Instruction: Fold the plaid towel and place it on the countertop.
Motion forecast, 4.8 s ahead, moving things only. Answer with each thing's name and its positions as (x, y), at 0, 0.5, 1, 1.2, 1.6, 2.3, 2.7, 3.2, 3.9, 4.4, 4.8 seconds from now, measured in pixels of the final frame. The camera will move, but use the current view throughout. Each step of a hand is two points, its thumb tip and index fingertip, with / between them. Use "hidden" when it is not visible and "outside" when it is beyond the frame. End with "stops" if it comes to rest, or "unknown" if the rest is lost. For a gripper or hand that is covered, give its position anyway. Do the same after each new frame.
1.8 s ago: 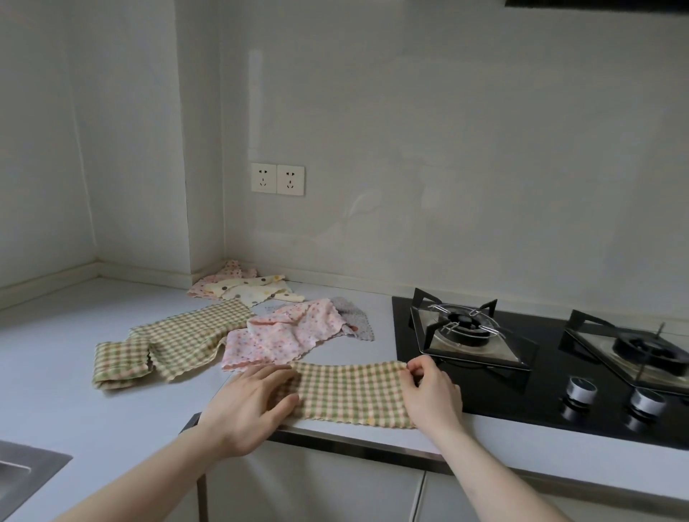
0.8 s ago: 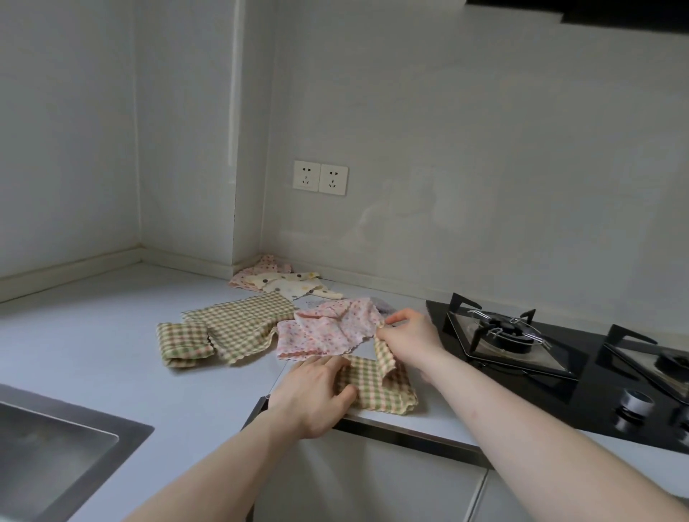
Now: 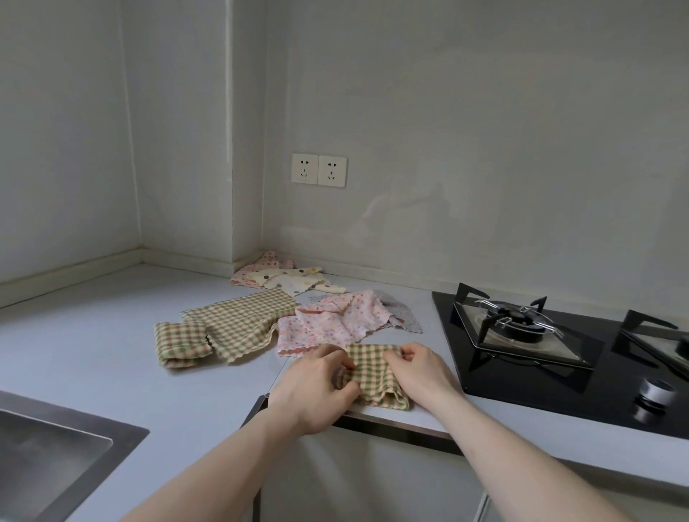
green and yellow plaid towel: (372, 375) (387, 370) (382, 359) (377, 365) (368, 363) (368, 367) (366, 370) (366, 372) (467, 232) outside outside
left hand: (355, 381)/(354, 366) (385, 402)/(389, 389) (380, 395)/(382, 371) (366, 394)/(368, 383) (368, 390)/(367, 381) (361, 386)/(357, 369) (362, 375)/(351, 377) (364, 372)/(356, 350) (440, 207)/(438, 224) (686, 197)/outside outside
right hand: (385, 349)/(394, 353) (393, 353)/(404, 349) (402, 359)/(392, 342) (395, 365)/(385, 357) (387, 363)/(383, 368) (385, 367)/(388, 367) (383, 365)/(383, 356) (388, 376)/(389, 360) (504, 237)/(499, 230) outside outside

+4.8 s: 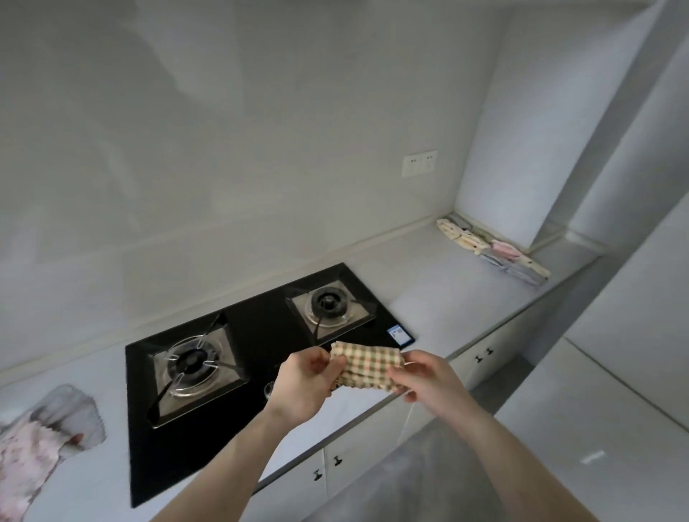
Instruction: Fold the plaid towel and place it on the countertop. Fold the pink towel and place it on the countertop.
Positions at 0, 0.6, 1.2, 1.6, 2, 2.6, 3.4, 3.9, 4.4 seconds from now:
green and yellow plaid towel: (366, 366) (452, 301) (476, 271) (468, 266) (457, 259) (438, 235) stops
left hand: (340, 357)/(337, 372) (439, 283)/(433, 294) (439, 245)/(439, 249) (422, 243)/(425, 245) (420, 234)/(422, 236) (417, 228)/(418, 229) (411, 242)/(412, 242) (401, 267)/(403, 266) (351, 362)/(348, 359)
right hand: (384, 369)/(385, 365) (469, 311)/(469, 306) (485, 279)/(487, 279) (477, 274)/(476, 273) (466, 264)/(465, 267) (445, 240)/(441, 242) (452, 250)/(458, 249) (438, 264)/(437, 253) (373, 323)/(357, 303)

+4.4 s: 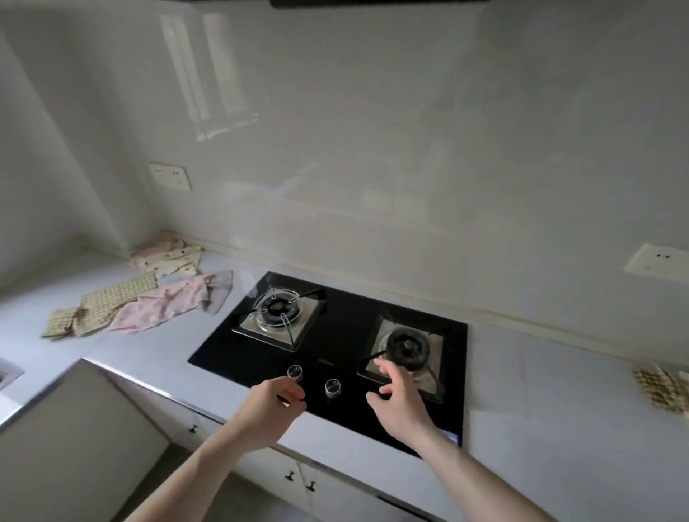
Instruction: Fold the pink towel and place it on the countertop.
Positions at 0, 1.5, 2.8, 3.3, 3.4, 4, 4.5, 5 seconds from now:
pink speckled towel: (172, 300) (172, 300) (99, 324) (138, 345) (153, 353) (205, 363) (194, 342) (193, 332)
left hand: (304, 400)/(307, 396) (117, 331)/(128, 322) (57, 258)/(64, 251) (79, 289)/(82, 294) (95, 300)/(98, 305) (148, 327)/(147, 329) (107, 324)/(101, 335) (91, 301)/(79, 317)
right hand: (370, 391)/(376, 359) (153, 312)/(160, 299) (42, 287)/(74, 287) (136, 314)/(128, 316) (147, 321)/(143, 323) (194, 327)/(192, 329) (172, 332)/(171, 334) (168, 312)/(182, 319)

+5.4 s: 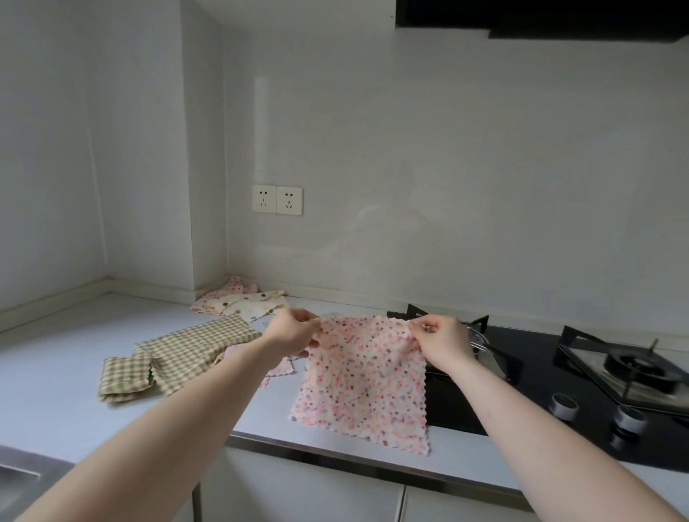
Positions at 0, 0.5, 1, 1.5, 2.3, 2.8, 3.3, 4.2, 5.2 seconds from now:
pink speckled towel: (364, 379) (364, 406) (361, 413) (371, 414) (358, 402) (343, 405) (348, 404) (351, 396) (344, 384)
left hand: (318, 319)/(320, 327) (301, 374)/(313, 373) (295, 407)/(304, 406) (371, 427)/(358, 393) (317, 392)/(316, 373) (311, 384)/(315, 376) (326, 377)/(321, 366) (325, 370)/(325, 372) (320, 382)/(322, 378)
right hand: (409, 323)/(406, 329) (414, 386)/(411, 387) (410, 448)/(410, 449) (407, 402)/(419, 390) (378, 366)/(383, 357) (332, 367)/(343, 360) (365, 377)/(372, 371) (378, 382)/(377, 379) (375, 390)/(373, 394)

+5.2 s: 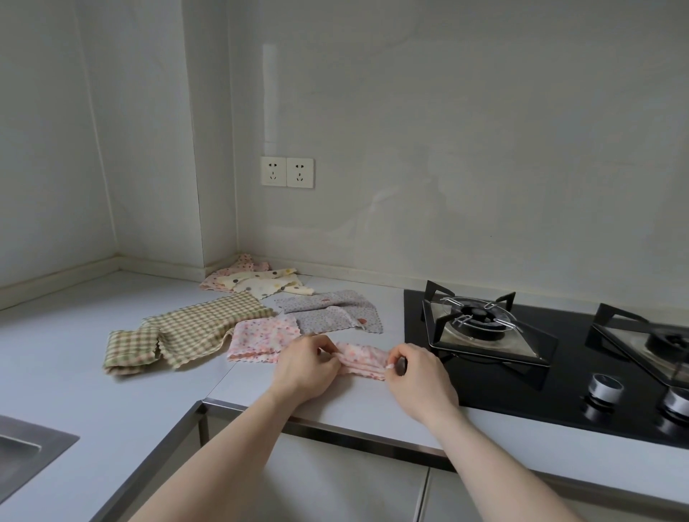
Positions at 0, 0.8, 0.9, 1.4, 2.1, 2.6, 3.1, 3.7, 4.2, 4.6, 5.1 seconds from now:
pink speckled towel: (361, 361) (359, 361) (359, 362) (360, 363) (362, 371) (417, 235) outside outside outside outside outside
left hand: (335, 357)/(336, 354) (358, 352)/(332, 330) (352, 355)/(331, 332) (345, 351)/(331, 344) (339, 357)/(333, 354) (375, 183)/(366, 189) outside outside outside outside outside
right hand: (394, 367)/(392, 370) (384, 360)/(382, 356) (380, 362)/(376, 361) (382, 363)/(385, 343) (382, 375)/(384, 369) (468, 209)/(471, 210) outside outside outside outside outside

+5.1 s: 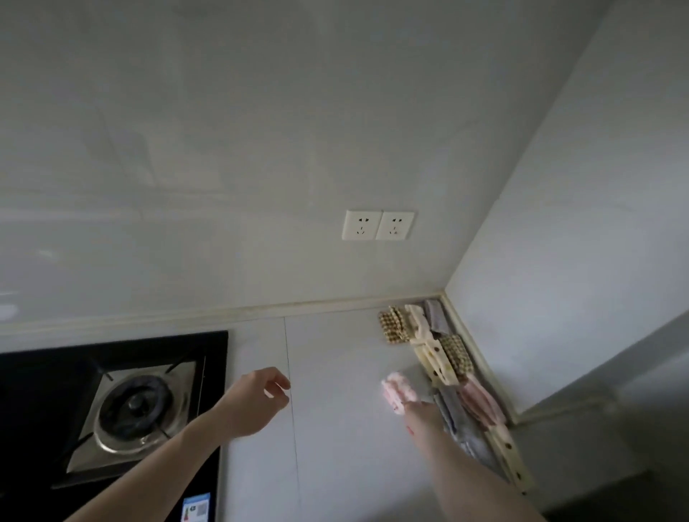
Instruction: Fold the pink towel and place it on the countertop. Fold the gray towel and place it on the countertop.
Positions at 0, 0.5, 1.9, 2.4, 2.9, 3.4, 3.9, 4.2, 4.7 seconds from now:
pink speckled towel: (401, 393) (410, 360) (412, 361) (412, 361) hidden hidden hidden hidden hidden
left hand: (283, 398)/(289, 391) (294, 373)/(300, 367) (275, 393)/(279, 387) outside outside unknown
right hand: (388, 389)/(397, 401) (411, 358)/(423, 366) (380, 375)/(374, 349) (128, 483)/(110, 447) outside outside outside outside outside

